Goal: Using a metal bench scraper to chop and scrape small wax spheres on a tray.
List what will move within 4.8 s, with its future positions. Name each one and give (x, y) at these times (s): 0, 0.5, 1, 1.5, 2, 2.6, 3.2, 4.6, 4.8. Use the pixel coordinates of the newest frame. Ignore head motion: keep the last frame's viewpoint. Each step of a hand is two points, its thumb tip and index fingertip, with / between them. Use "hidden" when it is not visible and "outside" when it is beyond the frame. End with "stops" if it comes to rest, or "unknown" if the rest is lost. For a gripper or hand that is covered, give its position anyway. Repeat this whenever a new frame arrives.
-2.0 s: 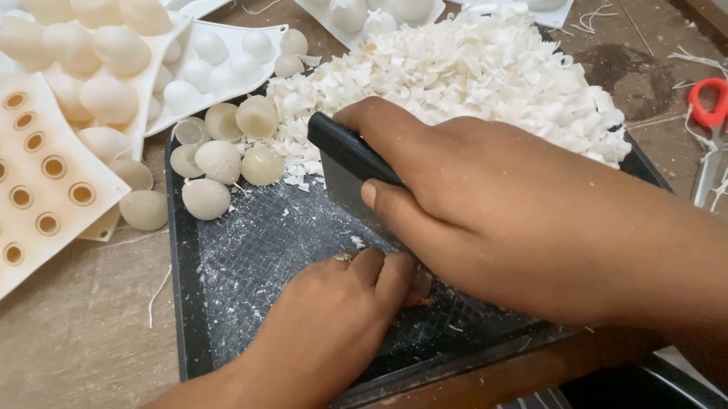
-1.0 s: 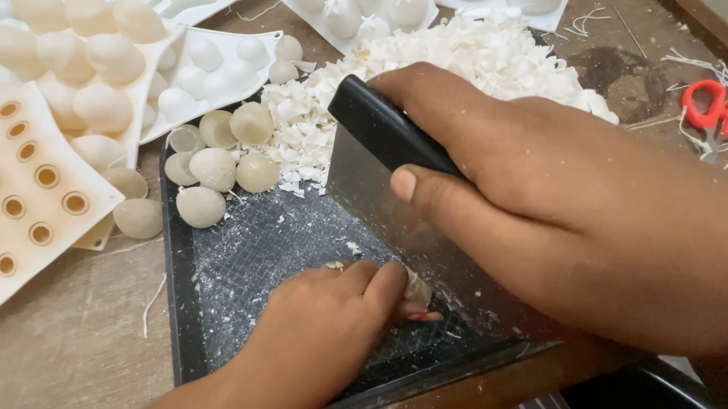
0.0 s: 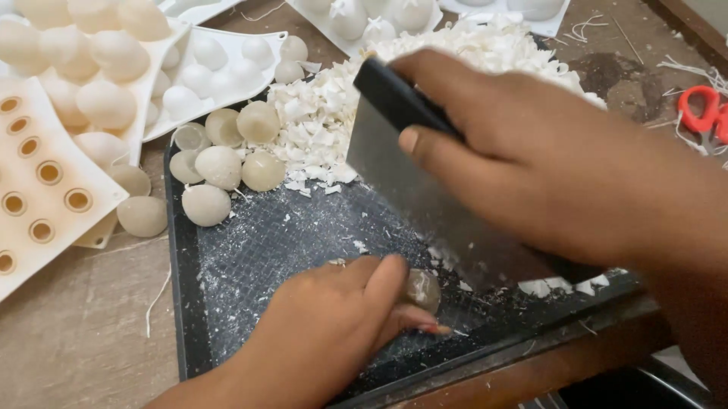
metal bench scraper with black handle: (455, 187) (465, 196) (383, 198) (334, 187) (356, 187) (404, 204) (377, 199) (427, 133) (416, 129)
left hand: (424, 317)/(384, 296) (406, 314)/(387, 298) (409, 309)/(399, 294) (382, 316)/(392, 292) (385, 316)/(402, 288) (405, 314)/(405, 287) (410, 311)/(395, 293) (392, 312)/(396, 288) (375, 309)/(395, 280)
right hand: (413, 150)/(405, 105) (441, 148)/(421, 96) (405, 203)/(377, 138) (362, 238)/(349, 169) (383, 226)/(371, 176) (409, 199)/(389, 126) (391, 206)/(370, 137) (427, 82)/(417, 22) (422, 63)/(412, 6)

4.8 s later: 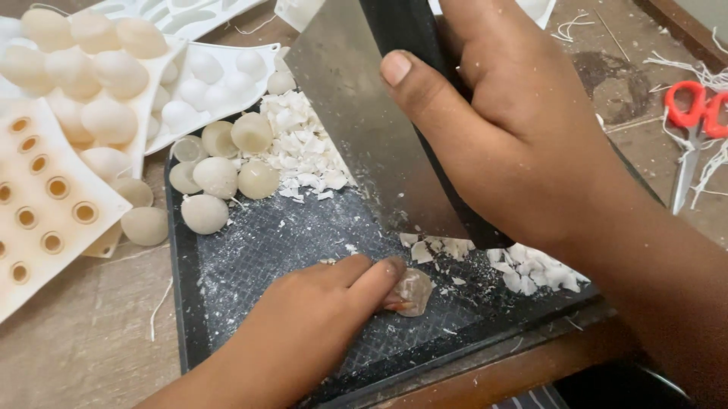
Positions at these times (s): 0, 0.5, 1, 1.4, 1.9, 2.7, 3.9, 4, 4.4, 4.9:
metal bench scraper with black handle: (392, 131) (368, 145) (360, 138) (381, 129) (391, 115) (397, 127) (388, 142) (388, 141) (390, 148) (449, 196)
small translucent wax piece: (412, 292) (401, 290) (398, 276) (387, 276) (379, 260) (382, 268) (388, 276) (395, 273) (399, 275) (390, 276)
left hand: (366, 305)/(385, 276) (410, 324)/(383, 274) (378, 295)/(385, 263) (389, 305)/(370, 262) (381, 288)/(388, 243) (393, 308)/(378, 251) (379, 294)/(385, 252) (388, 302)/(376, 253) (377, 291)/(374, 258) (367, 277)/(374, 253)
right hand: (393, 70)/(385, 19) (372, 97)/(350, 3) (383, 91)/outside (402, 73)/outside (415, 45)/outside (398, 80)/(387, 6) (392, 80)/(372, 9) (389, 83)/(363, 0) (393, 93)/(366, 13) (414, 136)/(397, 85)

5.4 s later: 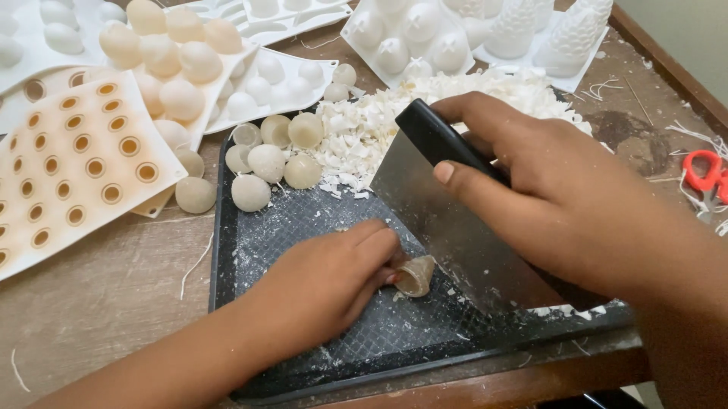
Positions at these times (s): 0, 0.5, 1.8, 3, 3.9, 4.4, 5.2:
metal bench scraper with black handle: (472, 222) (472, 226) (467, 245) (455, 253) (414, 224) (489, 230) (444, 239)
left hand: (389, 279)/(386, 262) (395, 287)/(389, 267) (390, 279)/(387, 263) (388, 279)/(389, 264) (390, 275)/(398, 250) (422, 315)/(377, 267) (439, 307)/(396, 271)
right hand: (449, 176)/(438, 120) (442, 181)/(435, 130) (439, 212)/(423, 157) (435, 224)/(421, 163) (418, 241)/(404, 183) (459, 191)/(458, 140) (429, 229)/(415, 170)

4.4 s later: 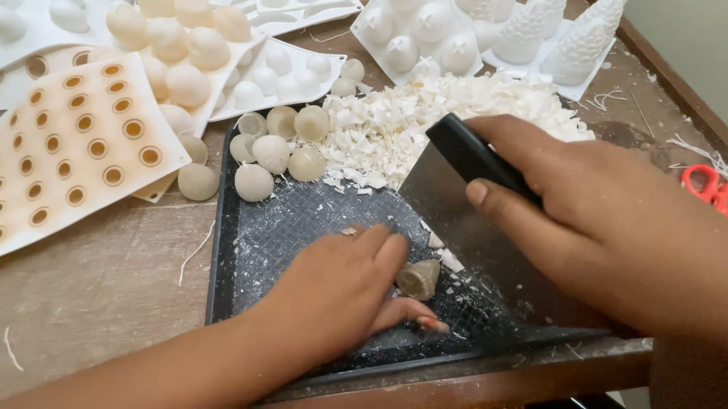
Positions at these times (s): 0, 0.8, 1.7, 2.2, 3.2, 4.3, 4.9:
metal bench scraper with black handle: (500, 233) (455, 240) (431, 226) (387, 198) (475, 240) (394, 198) (486, 202)
small translucent wax piece: (419, 279) (429, 278) (430, 276) (428, 276) (423, 276) (432, 272) (415, 254)
left hand: (428, 314)/(384, 264) (444, 307)/(402, 269) (434, 296)/(397, 263) (420, 298)/(405, 273) (442, 296)/(391, 273) (433, 286)/(401, 264) (415, 284)/(382, 250)
right hand: (474, 192)/(474, 141) (442, 229)/(429, 169) (429, 237)/(417, 167) (402, 239)/(400, 186) (464, 214)/(460, 155) (395, 213)/(396, 164) (470, 157)/(468, 121)

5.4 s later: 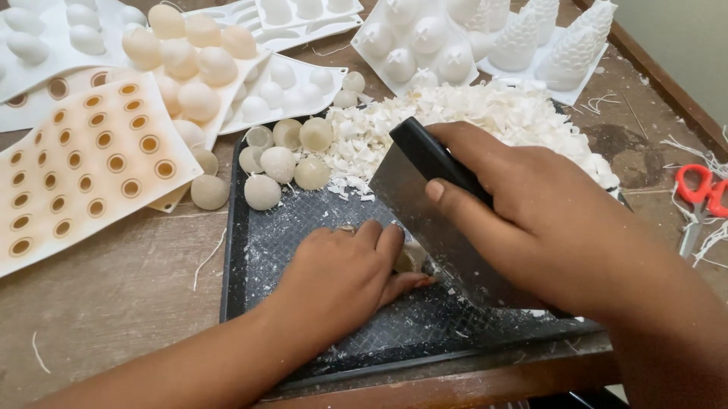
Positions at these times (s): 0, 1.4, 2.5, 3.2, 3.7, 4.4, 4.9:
metal bench scraper with black handle: (461, 222) (471, 190) (460, 201) (465, 204) (471, 206) (451, 222) (467, 215)
small translucent wax piece: (409, 258) (407, 250) (400, 248) (410, 249) (419, 254) (423, 253) (396, 241)
left hand: (425, 286)/(378, 253) (412, 277)/(388, 231) (409, 278)/(393, 225) (411, 277)/(398, 222) (405, 275)/(410, 230) (409, 275)/(416, 229) (406, 273)/(386, 234)
right hand: (441, 194)/(437, 140) (467, 151)/(467, 112) (458, 142)/(457, 101) (464, 141)/(460, 92) (462, 139)/(460, 93) (428, 150)/(424, 124) (460, 143)/(453, 101)

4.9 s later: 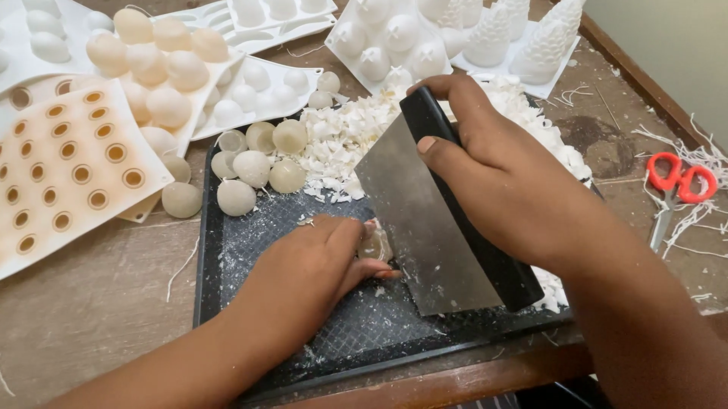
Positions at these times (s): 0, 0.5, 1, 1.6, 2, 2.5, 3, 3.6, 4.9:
metal bench scraper with black handle: (441, 214) (424, 234) (422, 228) (440, 204) (449, 202) (445, 207) (421, 216) (437, 209) (404, 234)
left hand: (384, 273)/(365, 235) (396, 275)/(362, 249) (393, 276)/(359, 249) (376, 266)/(380, 224) (378, 261)/(371, 219) (381, 267)/(371, 235) (380, 266)/(375, 231) (370, 261)/(353, 237) (374, 263)/(351, 235)
right hand: (429, 143)/(424, 102) (396, 159)/(398, 106) (396, 154)/(402, 124) (430, 139)/(429, 95) (439, 132)/(435, 87) (432, 135)/(429, 96) (400, 147)/(407, 105) (429, 143)/(424, 102) (367, 161)/(370, 103)

